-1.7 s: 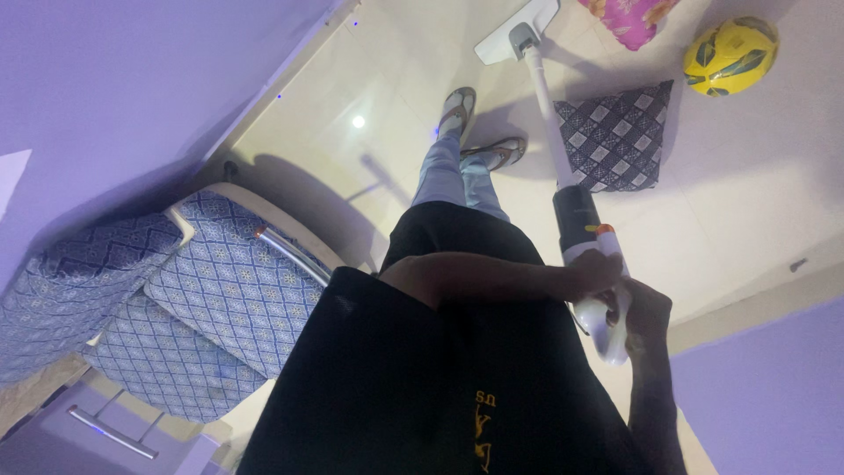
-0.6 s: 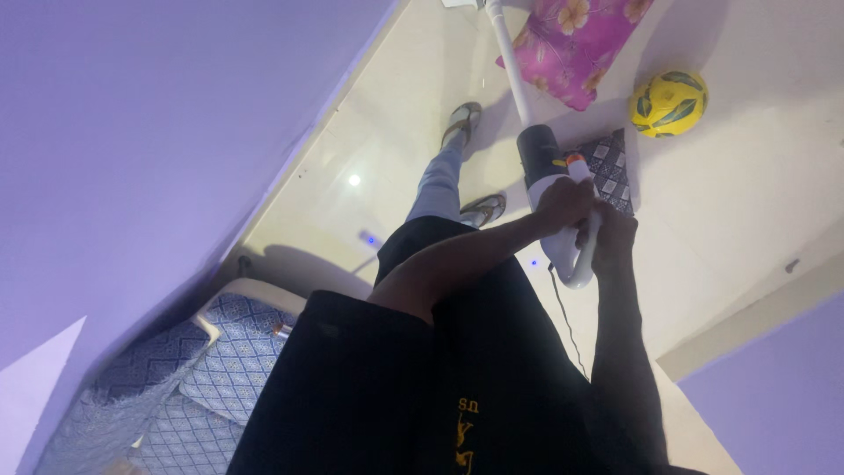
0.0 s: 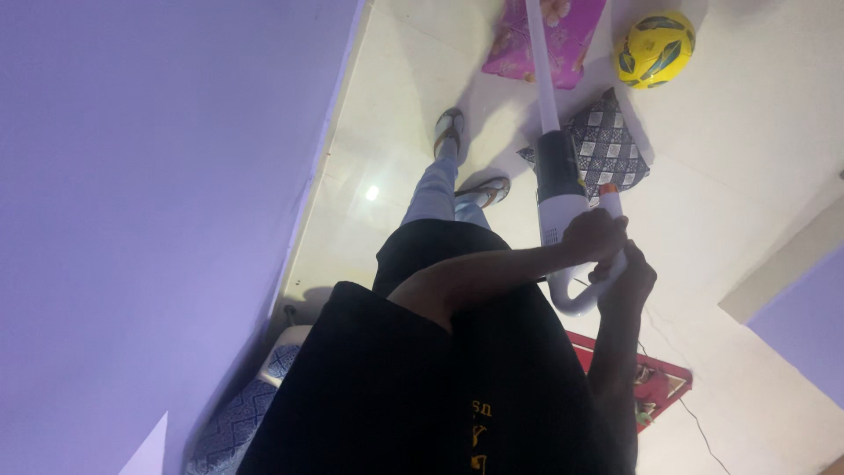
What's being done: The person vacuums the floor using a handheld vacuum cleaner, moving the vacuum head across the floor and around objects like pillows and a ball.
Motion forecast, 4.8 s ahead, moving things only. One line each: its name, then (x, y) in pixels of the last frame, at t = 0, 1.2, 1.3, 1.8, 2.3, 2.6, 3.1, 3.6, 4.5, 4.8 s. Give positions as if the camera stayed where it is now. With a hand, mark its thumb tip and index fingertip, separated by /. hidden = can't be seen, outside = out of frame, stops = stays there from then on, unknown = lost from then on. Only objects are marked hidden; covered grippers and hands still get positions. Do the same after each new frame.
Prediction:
white stick vacuum cleaner: (559, 174) (553, 191) (549, 175) (533, 60) (566, 15) (592, 60) outside outside outside outside
left hand: (622, 240)/(615, 232) (579, 228)/(578, 221) (576, 210)/(574, 206) (570, 92)/(561, 130) (597, 67)/(590, 99) (626, 105)/(613, 134) (627, 66)/(638, 29) outside outside outside
right hand: (634, 244)/(614, 247) (597, 241)/(580, 255) (592, 224)/(576, 239) (583, 111)/(564, 126) (618, 62)/(600, 79) (650, 122)/(628, 135) (672, 23)/(653, 38) outside outside outside

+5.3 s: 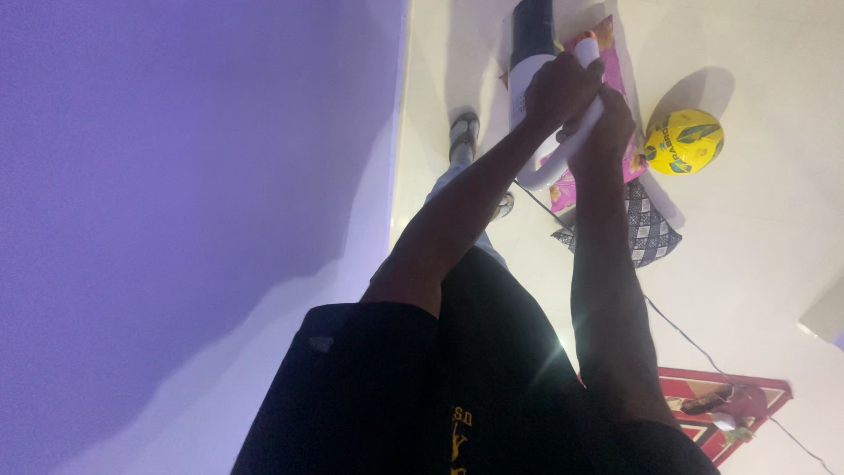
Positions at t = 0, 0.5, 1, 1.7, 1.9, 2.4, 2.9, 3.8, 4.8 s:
white stick vacuum cleaner: (533, 42) (543, 95) (542, 176) (525, 93) (517, 58) (518, 30) (535, 116) (641, 239) (587, 178)
left hand: (599, 62)/(575, 76) (598, 137)/(584, 143) (589, 234)/(587, 223) (587, 150)/(583, 127) (590, 88)/(572, 90) (587, 49)/(564, 68) (574, 138)/(558, 166) (688, 271)/(677, 265) (605, 197)/(618, 204)
right hand: (608, 87)/(588, 93) (606, 151)/(586, 156) (600, 239)/(578, 248) (597, 143)/(577, 145) (595, 104)/(574, 106) (594, 73)/(574, 78) (585, 163)/(565, 174) (698, 295)/(691, 299) (626, 231)/(625, 230)

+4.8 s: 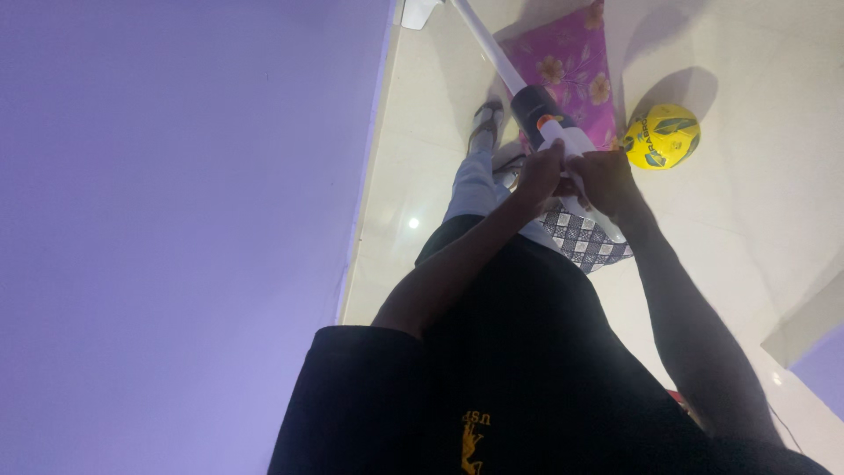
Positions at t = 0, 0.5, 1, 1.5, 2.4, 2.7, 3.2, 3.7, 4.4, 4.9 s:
white stick vacuum cleaner: (541, 119) (531, 169) (523, 218) (564, 231) (552, 205) (561, 212) (549, 208) (522, 158) (523, 228) (530, 293)
left hand: (556, 141)/(571, 155) (560, 190)/(573, 207) (562, 238)/(575, 250) (613, 250)/(623, 261) (594, 215)/(593, 236) (611, 233)/(606, 247) (583, 236)/(578, 256) (525, 186)/(527, 205) (508, 241)/(511, 251) (513, 317)/(515, 321)
right hand: (570, 174)/(571, 175) (569, 219)/(567, 231) (579, 272)/(571, 264) (622, 276)/(624, 290) (608, 243)/(599, 255) (626, 261)/(610, 272) (596, 263)/(583, 271) (536, 212)/(529, 229) (513, 271)/(512, 270) (515, 323)/(518, 319)

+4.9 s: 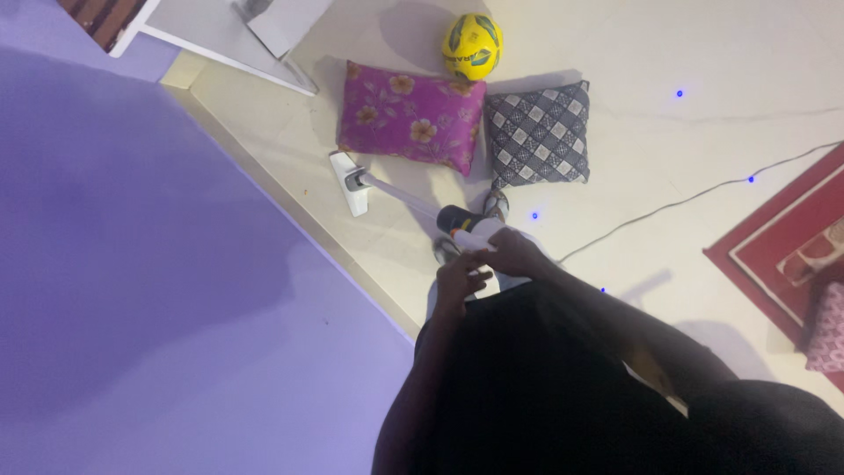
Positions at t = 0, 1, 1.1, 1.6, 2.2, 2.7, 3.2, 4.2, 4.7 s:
white stick vacuum cleaner: (459, 224) (501, 293) (506, 303) (535, 312) (572, 309) (647, 310) (722, 346) (779, 413) (760, 386)
left hand: (465, 253)/(480, 254) outside unknown
right hand: (475, 255)/(490, 250) (533, 294)/(557, 301) (536, 303)/(564, 311) (570, 319)/(593, 328) (610, 325)/(624, 326) (699, 331)/(708, 335) (805, 370)/(815, 379) outside outside/(839, 426)

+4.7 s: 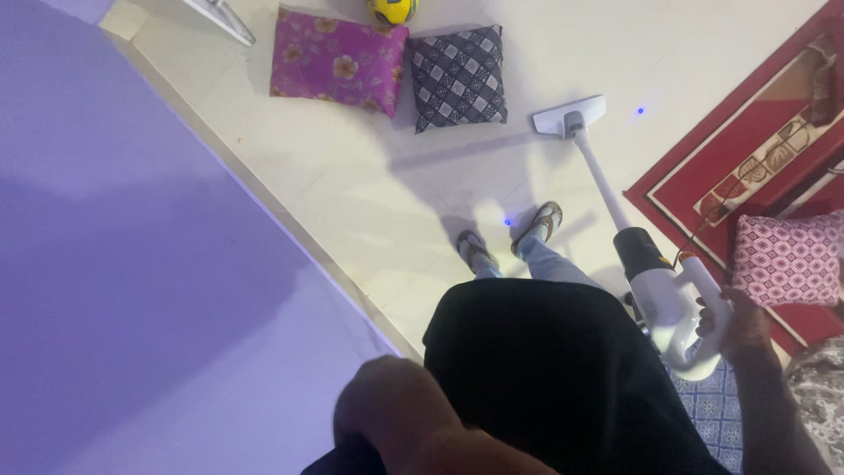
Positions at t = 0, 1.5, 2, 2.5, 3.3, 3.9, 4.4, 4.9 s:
white stick vacuum cleaner: (642, 259) (681, 191) (679, 144) (651, 56) outside (772, 29) (808, 80) (790, 27)
left hand: (531, 433)/(529, 419) outside (650, 162)/(642, 169) (590, 49)/(584, 67) (703, 0)/(682, 23) (791, 60)/(777, 87) (820, 122)/(805, 147) (794, 67)/(779, 95)
right hand: (727, 285)/(712, 287) (747, 222)/(728, 231) (740, 174)/(722, 187) (722, 73)/(702, 92) (676, 38)/(678, 37) (811, 64)/(790, 75) outside (831, 56)/(809, 72)

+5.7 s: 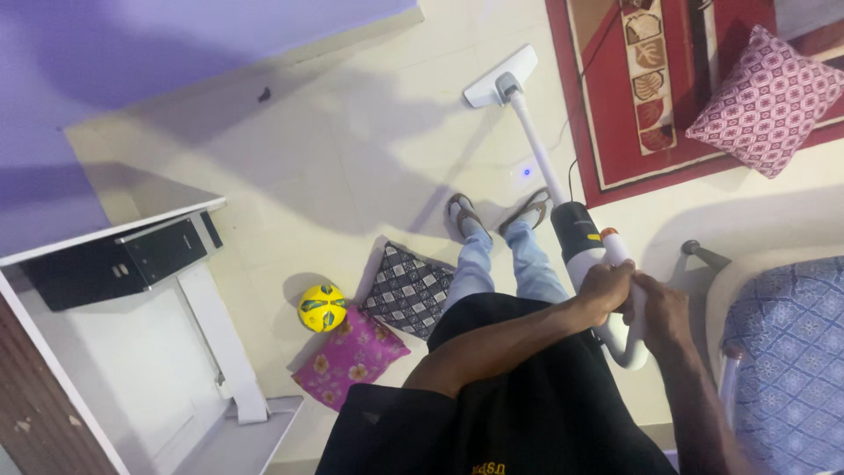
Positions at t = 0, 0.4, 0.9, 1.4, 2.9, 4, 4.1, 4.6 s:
white stick vacuum cleaner: (578, 235) (579, 226) (581, 180) (580, 119) (568, 190) (559, 102) (557, 94) (548, 47)
left hand: (628, 260)/(629, 278) (630, 256)/(627, 274) (631, 204)/(618, 223) (622, 137)/(612, 163) (615, 219)/(612, 242) (615, 128)/(612, 160) (614, 120)/(611, 151) (596, 70)/(594, 105)
right hand: (638, 275)/(626, 282) (640, 269)/(621, 280) (643, 214)/(623, 219) (636, 143)/(618, 156) (625, 229)/(606, 240) (628, 130)/(605, 148) (626, 120)/(604, 139) (610, 62)/(590, 81)

